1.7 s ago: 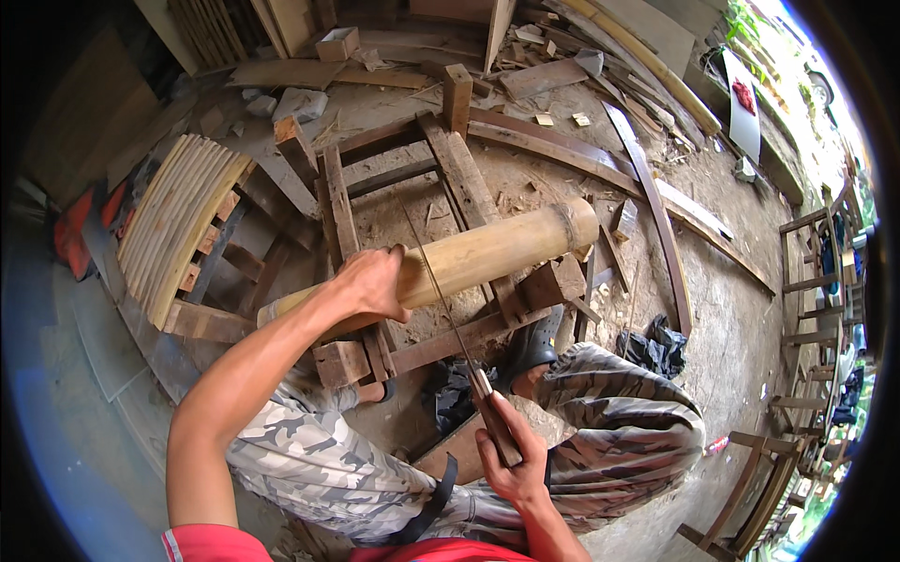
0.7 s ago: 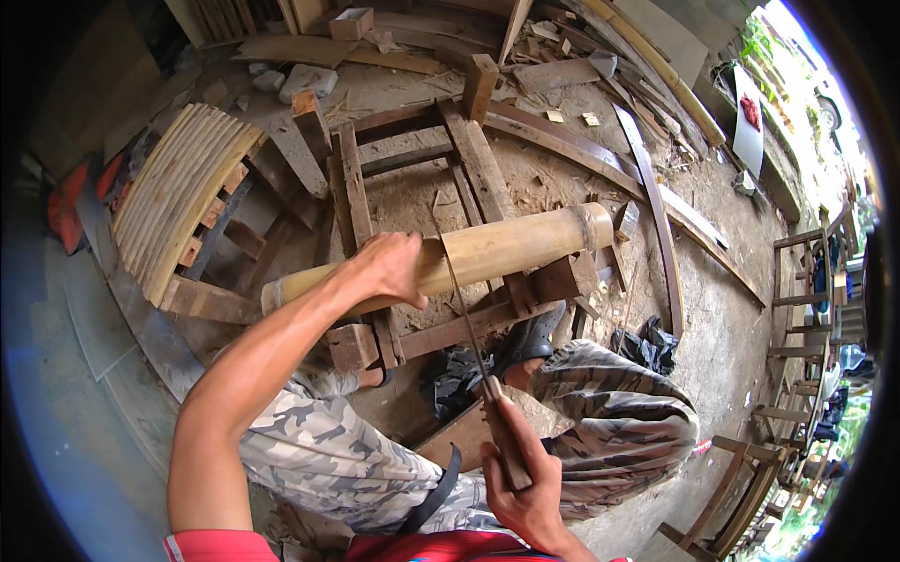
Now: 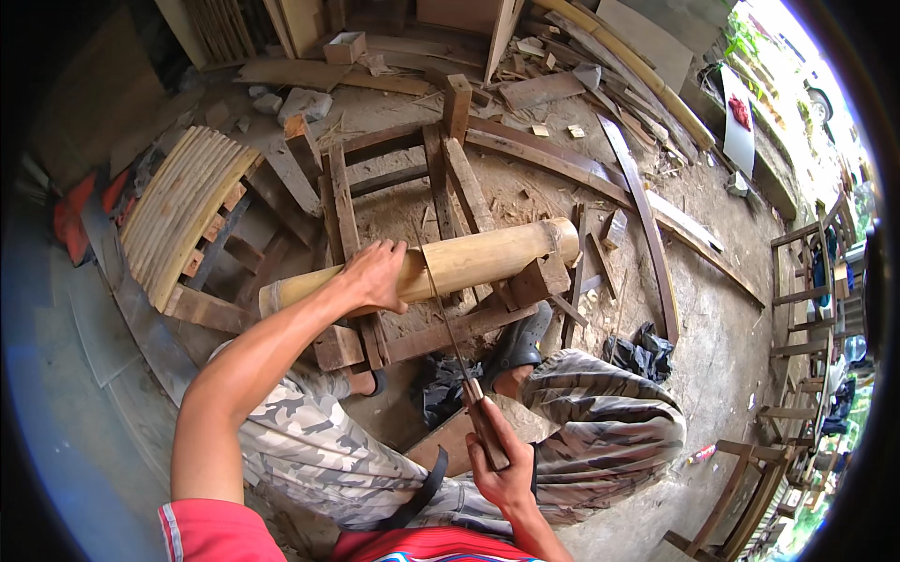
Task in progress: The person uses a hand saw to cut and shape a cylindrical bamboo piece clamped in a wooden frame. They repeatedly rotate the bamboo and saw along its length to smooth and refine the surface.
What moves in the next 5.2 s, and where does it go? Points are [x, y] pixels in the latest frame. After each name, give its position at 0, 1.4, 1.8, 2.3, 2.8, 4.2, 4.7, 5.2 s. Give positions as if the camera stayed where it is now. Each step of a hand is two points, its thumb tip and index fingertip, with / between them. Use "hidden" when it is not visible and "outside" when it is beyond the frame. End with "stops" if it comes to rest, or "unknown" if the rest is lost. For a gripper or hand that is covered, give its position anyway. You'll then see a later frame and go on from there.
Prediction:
hand saw with wooden handle: [468, 379] [471, 374] [473, 375] [471, 370] [487, 371] [447, 338] [442, 318] [463, 357]
narrow dark wooden slat: [346, 225] [346, 195] [401, 217] stops
left hand: [402, 309]/[394, 244] [367, 214]/[347, 224] [406, 282]/[384, 251] [399, 312]/[389, 253] [404, 305]/[390, 241] [397, 266]/[389, 277] [397, 264]/[387, 275] [401, 253]/[387, 268]
right hand: [469, 441]/[486, 399] [477, 435]/[490, 392] [476, 435]/[489, 394] [476, 433]/[487, 391] [489, 433]/[503, 392] [453, 400]/[464, 352] [449, 379]/[458, 331] [474, 414]/[485, 366]

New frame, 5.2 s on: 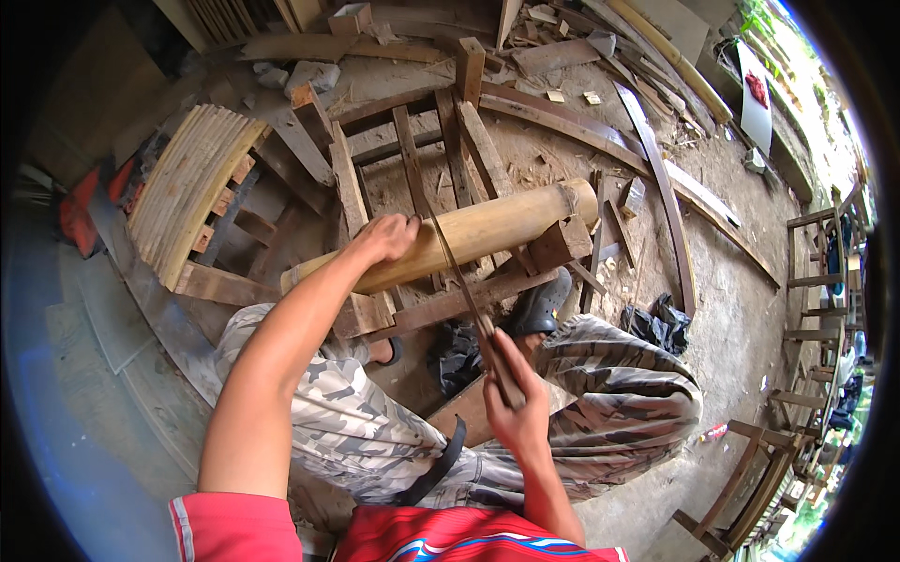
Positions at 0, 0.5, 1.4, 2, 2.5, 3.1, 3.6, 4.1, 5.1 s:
thick bamboo tube: [443, 240] [444, 244] [446, 241] [444, 239] [436, 246] [446, 246] [467, 243] stops
hand saw with wooden handle: [481, 323] [491, 376] [481, 334] [481, 330] [479, 330] [488, 335] [517, 324] [514, 332] [493, 286]
left hand: [417, 219]/[403, 234] [421, 219]/[404, 242] [426, 215]/[402, 240] [419, 219]/[400, 237] [406, 228]/[394, 236] [427, 221]/[403, 247] [450, 215]/[424, 241] [449, 215]/[420, 245] [435, 218]/[413, 246]
right hand: [492, 383]/[504, 333] [505, 453]/[517, 409] [488, 394]/[498, 346] [488, 394]/[498, 342] [486, 402]/[497, 346] [492, 398]/[506, 349] [521, 383]/[537, 336] [519, 394]/[534, 345] [503, 356]/[510, 306]

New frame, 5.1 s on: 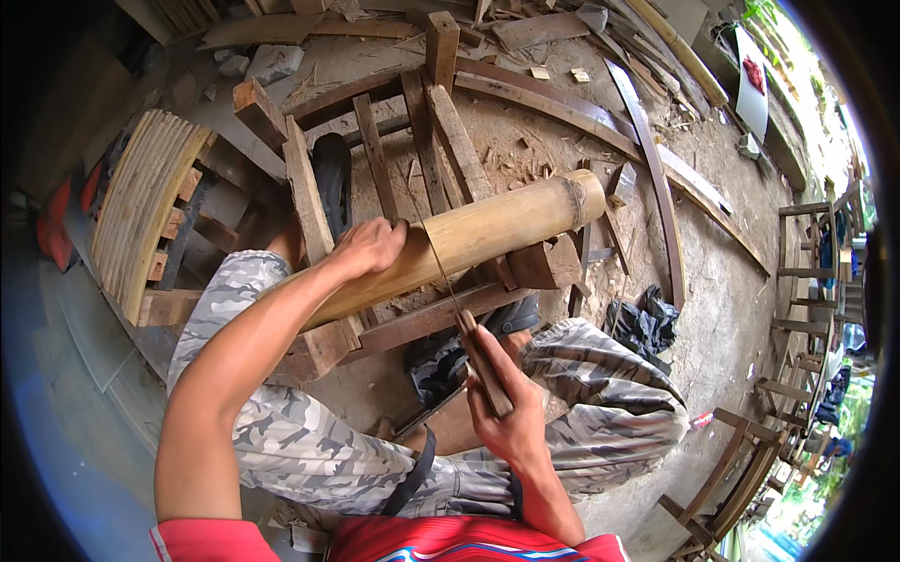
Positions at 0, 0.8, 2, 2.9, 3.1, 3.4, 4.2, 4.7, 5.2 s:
hand saw with wooden handle: [463, 315] [468, 352] [474, 346] [488, 364] [436, 275] [474, 356] [474, 351] [441, 274] [489, 397]
right hand: [476, 391]/[483, 338] [490, 440]/[499, 384] [492, 435]/[501, 381] [509, 438]/[517, 376] [450, 347]/[460, 281] [491, 436]/[502, 377] [490, 421]/[498, 365] [458, 338]/[461, 278] [504, 482]/[515, 429]

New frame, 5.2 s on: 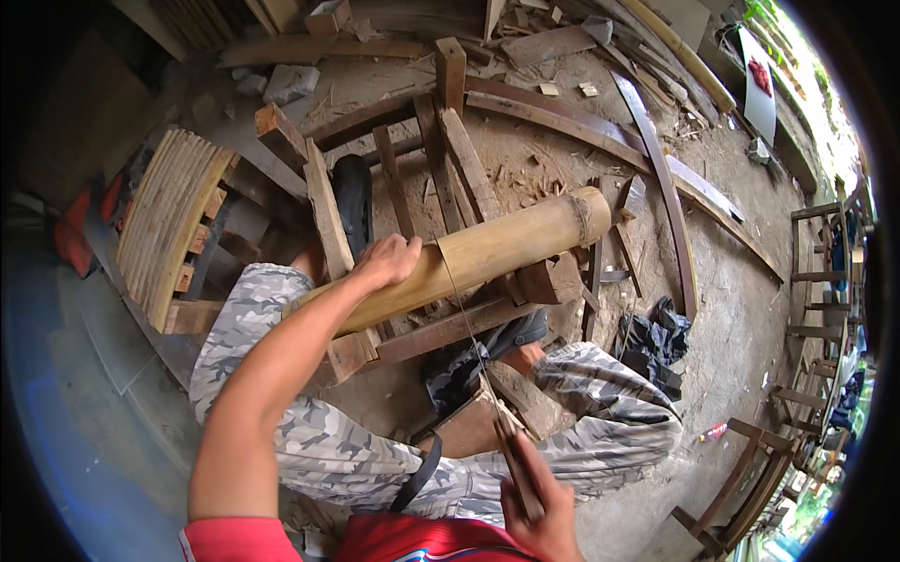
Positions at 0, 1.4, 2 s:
hand saw with wooden handle: [495, 402] [520, 424] [512, 427]
left hand: [412, 237]/[394, 264] [428, 260]/[404, 249] [433, 308]/[394, 255]
right hand: [509, 482]/[518, 432] [522, 485]/[540, 446] [520, 492]/[533, 449]

